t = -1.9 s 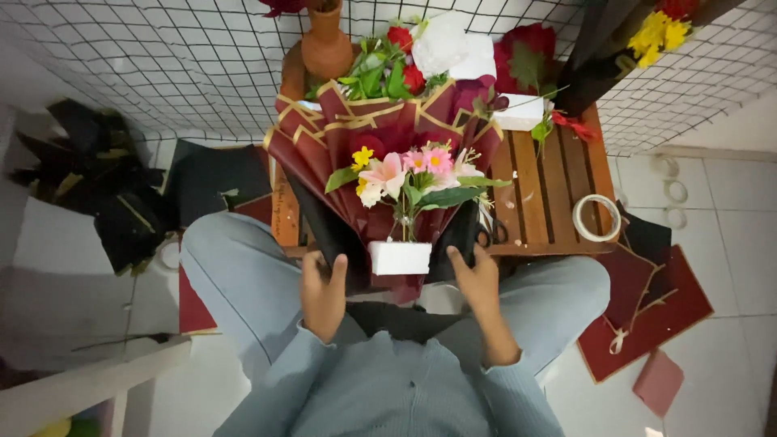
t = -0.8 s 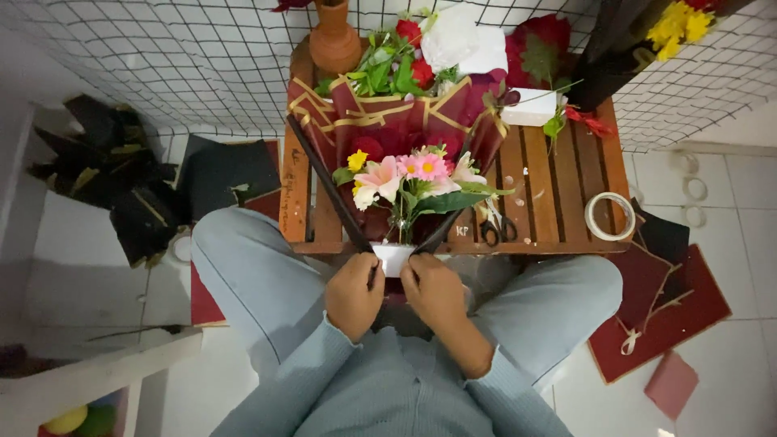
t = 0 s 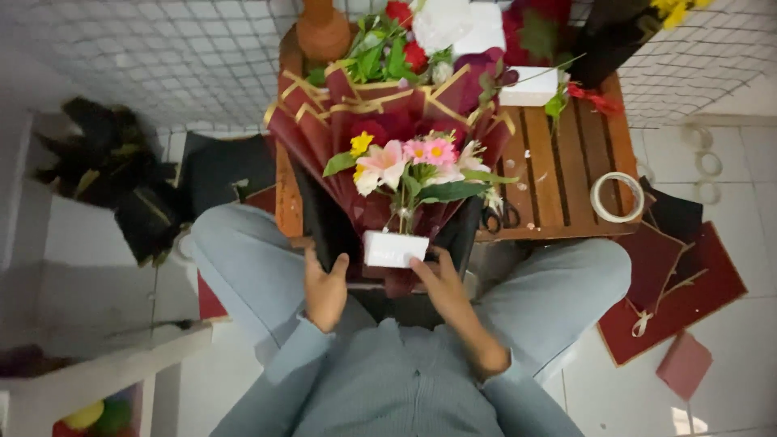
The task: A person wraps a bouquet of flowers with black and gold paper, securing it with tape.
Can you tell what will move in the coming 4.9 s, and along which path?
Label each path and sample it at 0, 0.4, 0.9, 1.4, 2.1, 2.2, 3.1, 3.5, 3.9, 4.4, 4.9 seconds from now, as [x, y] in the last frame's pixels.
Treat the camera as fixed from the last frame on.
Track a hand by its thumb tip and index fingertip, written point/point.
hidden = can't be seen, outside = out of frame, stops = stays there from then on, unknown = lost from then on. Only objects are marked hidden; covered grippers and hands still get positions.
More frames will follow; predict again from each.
flower bouquet in maroon gold-edged wrap: [398, 164] [403, 154] [403, 155] [397, 165] [394, 168] [395, 168] [400, 144] [417, 141] [429, 137] [433, 133] [430, 124]
black gold-edged wrapping paper: [344, 240] [350, 239] [350, 237] [356, 224] [363, 240] [363, 240] [360, 236] [363, 235] [369, 226] [374, 224] [378, 219]
left hand: [345, 254]/[317, 238] [346, 264]/[335, 246] [331, 243]/[324, 242] [382, 252]/[373, 257] [369, 253]/[342, 241] [369, 249]/[341, 238] [392, 266]/[368, 205] [396, 255]/[375, 200] [402, 252]/[366, 180] [414, 243]/[339, 171] [423, 238]/[379, 185]
right hand: [402, 255]/[423, 249] [421, 236]/[446, 231] [457, 244]/[466, 252] [411, 252]/[419, 259] [399, 256]/[423, 254] [394, 255]/[430, 247] [413, 259]/[438, 210] [426, 250]/[432, 220] [425, 255]/[434, 222] [426, 253]/[441, 214] [421, 247]/[430, 211]

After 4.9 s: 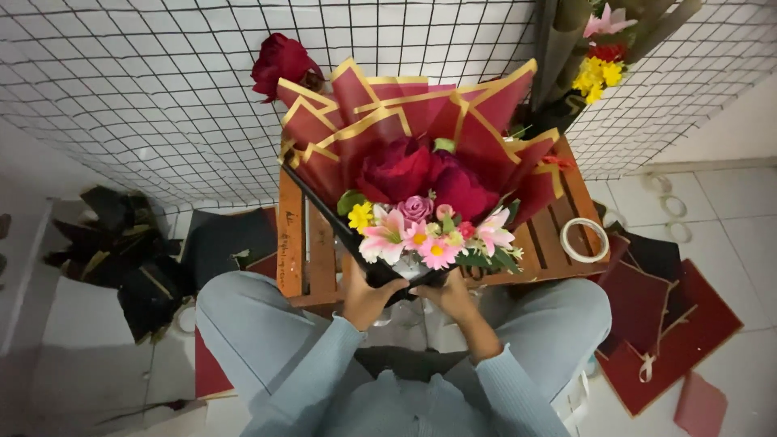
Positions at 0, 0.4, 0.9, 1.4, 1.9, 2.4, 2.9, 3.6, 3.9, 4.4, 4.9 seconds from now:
flower bouquet in maroon gold-edged wrap: [415, 185] [412, 174] [415, 172] [414, 173] [413, 189] [418, 197] [416, 196] [436, 192] [555, 197] [564, 213] [536, 201]
black gold-edged wrapping paper: [374, 269] [377, 263] [380, 265] [382, 259] [374, 255] [368, 269] [362, 257] [362, 257] [402, 249] [405, 246] [399, 238]
left hand: [416, 284]/[374, 239] [411, 278]/[377, 240] [411, 282]/[379, 242] [405, 276]/[376, 245] [411, 262]/[361, 246] [350, 293]/[344, 275] [418, 278]/[392, 264] [438, 302]/[428, 277] [431, 347]/[435, 294] [400, 331]/[424, 291] [385, 309]/[378, 302]
right hand: [415, 295]/[421, 261] [408, 283]/[444, 235] [401, 266]/[461, 232] [406, 258]/[475, 227] [431, 264]/[461, 240] [449, 279]/[461, 274] [439, 268]/[447, 274] [460, 273]/[485, 258] [564, 286]/[571, 266] [561, 270]/[619, 256] [461, 305]/[454, 294]

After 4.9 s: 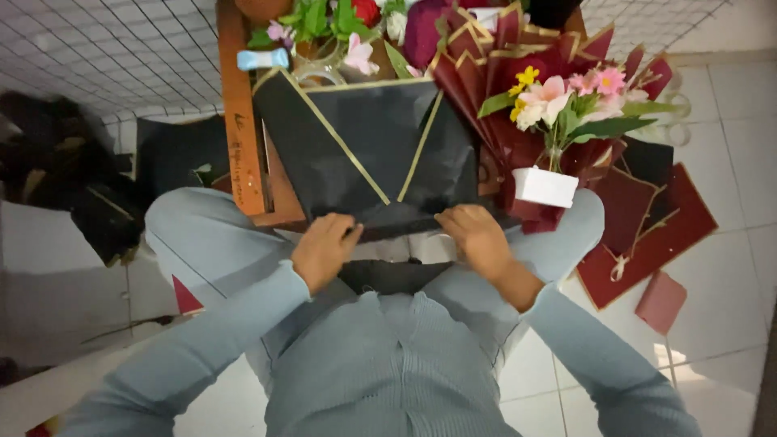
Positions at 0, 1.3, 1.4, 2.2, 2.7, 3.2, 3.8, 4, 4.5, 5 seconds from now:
black gold-edged wrapping paper: [370, 155] [343, 138] [341, 133] [346, 132] [340, 125] [317, 92] outside outside [311, 73] [329, 132]
clear tape roll: hidden hidden hidden hidden hidden hidden [306, 84] [314, 82] [499, 64] [381, 161]
left hand: [360, 235]/[353, 228] [289, 212]/[276, 194] [288, 210]/[275, 186] [352, 224]/[362, 195] [345, 204]/[355, 186] [305, 154]/[307, 144] [163, 2]/outside [161, 11]/outside [286, 141]/[291, 118] [339, 213]/[337, 189]
right hand: [443, 228]/[435, 216] [419, 190]/[410, 187] [417, 193]/[399, 182] [441, 200]/[430, 162] [419, 187]/[415, 178] [407, 87]/[397, 86] [332, 120]/[318, 93] [337, 107]/[324, 95] [479, 99]/[483, 93] [390, 190]/[385, 193]

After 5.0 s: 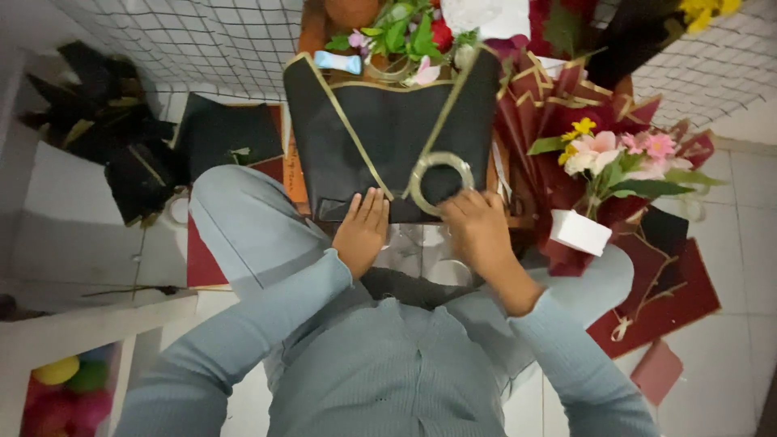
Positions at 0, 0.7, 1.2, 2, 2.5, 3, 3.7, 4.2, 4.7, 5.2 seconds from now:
clear tape roll: [441, 183] [433, 197] [454, 173] [489, 157] [489, 157] [489, 157] [489, 157] [489, 157] [484, 157] [444, 193]
left hand: [381, 223]/[386, 200] [378, 226]/[388, 200] [393, 219]/[391, 195] [391, 233]/[392, 230] [345, 206]/[339, 203] [339, 210]/[336, 203] [370, 212]/[374, 212] [408, 253]/[412, 204] [407, 259]/[411, 206] [403, 257]/[404, 207]
right hand: [445, 212]/[440, 213] [437, 225]/[433, 220] [455, 200]/[460, 196] [479, 241]/[456, 213] [464, 217]/[464, 214] [464, 211]/[471, 199] [462, 212]/[463, 208] [467, 216]/[458, 203] [487, 187]/[485, 176] [449, 220]/[442, 207]

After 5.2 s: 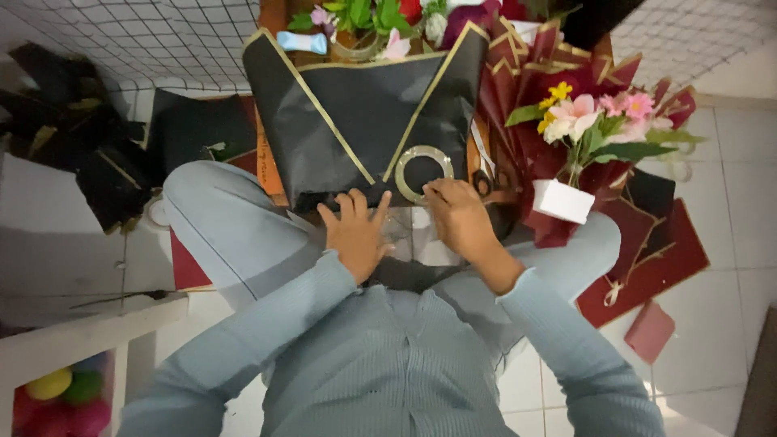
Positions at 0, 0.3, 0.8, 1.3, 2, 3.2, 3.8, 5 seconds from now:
clear tape roll: hidden hidden hidden hidden outside [391, 222] [393, 223] [403, 234]
left hand: [388, 243]/[385, 191] [352, 217]/[346, 188] [344, 203]/[344, 184] [348, 204]/[345, 186] [329, 222]/[340, 204] [377, 234]/[390, 234] [406, 227]/[402, 234] [379, 239]/[391, 249]
right hand: [431, 202]/[423, 189] [443, 193]/[424, 168] [360, 45]/[347, 40] [347, 50]/[326, 58] outside [418, 222]/[416, 223] [411, 223]/[410, 231] [421, 236]/[412, 235]

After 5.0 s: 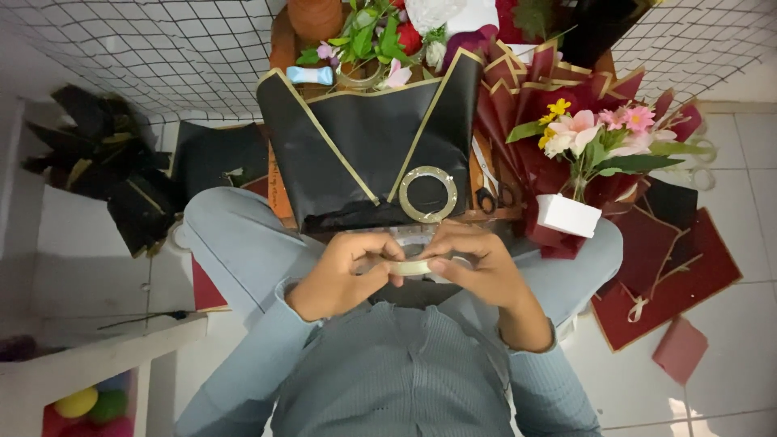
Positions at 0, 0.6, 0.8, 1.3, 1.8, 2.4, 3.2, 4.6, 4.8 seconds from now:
clear tape roll: [412, 260] [409, 265] [410, 265] [409, 265] [413, 251] [391, 229] [388, 235] [390, 209] [388, 209]
left hand: [389, 266]/[401, 276] [376, 267]/[389, 268] [376, 271]/[393, 270] [374, 271]/[392, 278] [388, 264]/[404, 258] [403, 259]/[405, 226] [405, 264]/[405, 233] [414, 247]/[409, 224] [412, 247]/[408, 226]
right hand: [430, 262]/[421, 261] [442, 264]/[428, 264] [444, 265]/[429, 263] [445, 261]/[431, 262] [450, 235]/[432, 239] [411, 240]/[412, 231] [409, 243]/[404, 244] [418, 243]/[396, 226] [414, 247]/[392, 227]

